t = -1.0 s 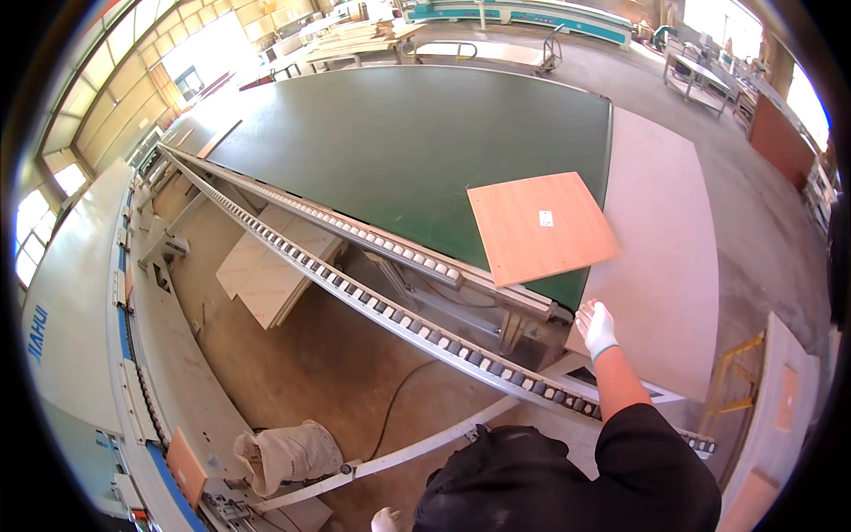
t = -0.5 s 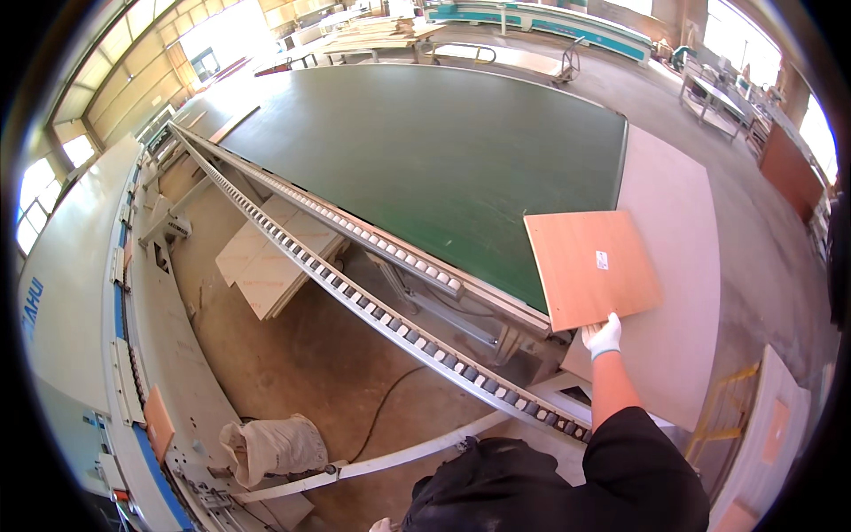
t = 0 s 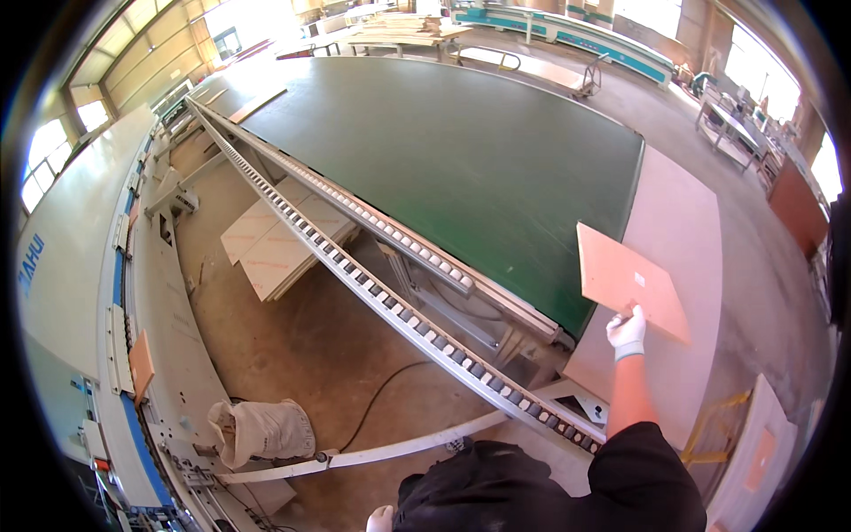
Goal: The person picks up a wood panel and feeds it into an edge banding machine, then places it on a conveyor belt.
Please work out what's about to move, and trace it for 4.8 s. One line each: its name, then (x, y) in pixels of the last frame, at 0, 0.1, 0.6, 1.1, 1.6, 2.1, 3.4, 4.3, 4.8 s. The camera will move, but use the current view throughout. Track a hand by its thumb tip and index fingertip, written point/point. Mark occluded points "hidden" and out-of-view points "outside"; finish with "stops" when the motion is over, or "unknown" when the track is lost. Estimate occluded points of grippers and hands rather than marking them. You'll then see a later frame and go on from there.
square wood panel with white label: (630, 281) (633, 280) (568, 292) (358, 402) (283, 509) outside outside (214, 524) (193, 487)
left hand: (395, 513)/(397, 512) (389, 506)/(394, 506) (309, 409)/(316, 397) (272, 432)/(287, 411) outside outside outside outside (241, 522)/(247, 509)
right hand: (635, 297)/(631, 300) (644, 293)/(640, 301) (629, 345)/(629, 348) (467, 433)/(462, 416) (347, 486)/(346, 471) (326, 506)/(335, 496) (349, 498)/(355, 495) (440, 467)/(430, 457) (503, 386)/(495, 371)

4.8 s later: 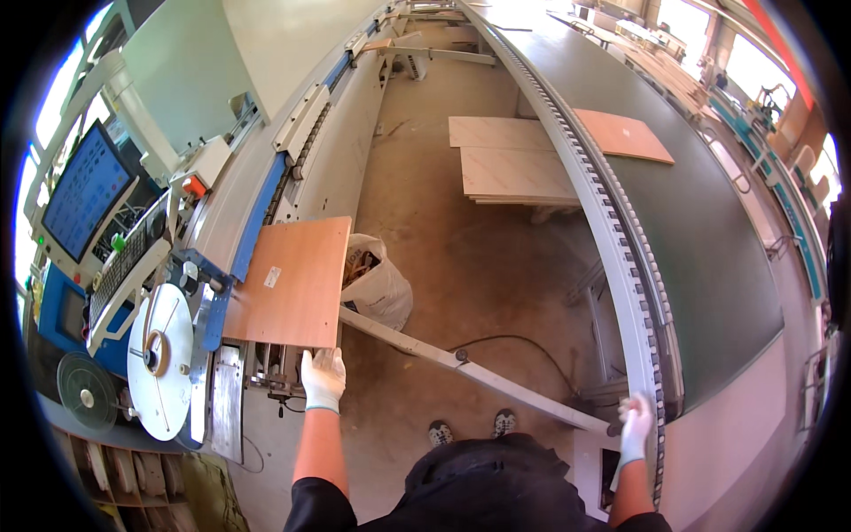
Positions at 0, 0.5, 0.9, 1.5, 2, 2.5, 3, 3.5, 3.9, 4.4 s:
square wood panel with white label: (290, 282) (763, 213) stops
rectangular wood panel with white label: (622, 136) (622, 136) (622, 136) (622, 136) (622, 136) (622, 136) (622, 136) (702, 354) (714, 354) (711, 371)
left hand: (305, 348)/(324, 341) (442, 440)/(440, 444) (453, 399)/(454, 401) (459, 437)/(457, 440) (491, 427)/(490, 426) (496, 429)/(493, 429) (498, 428)/(489, 431) (510, 413)/(505, 418) (640, 380)/(634, 384) (686, 385)/(680, 384)
right hand: (631, 404)/(633, 390) (644, 393)/(658, 382) (640, 389)/(650, 378) (632, 389)/(642, 372) (632, 392)/(642, 370) (654, 388)/(654, 379) (685, 421)/(689, 416) (687, 410)/(682, 411) (694, 405)/(691, 403) (689, 425)/(685, 411)

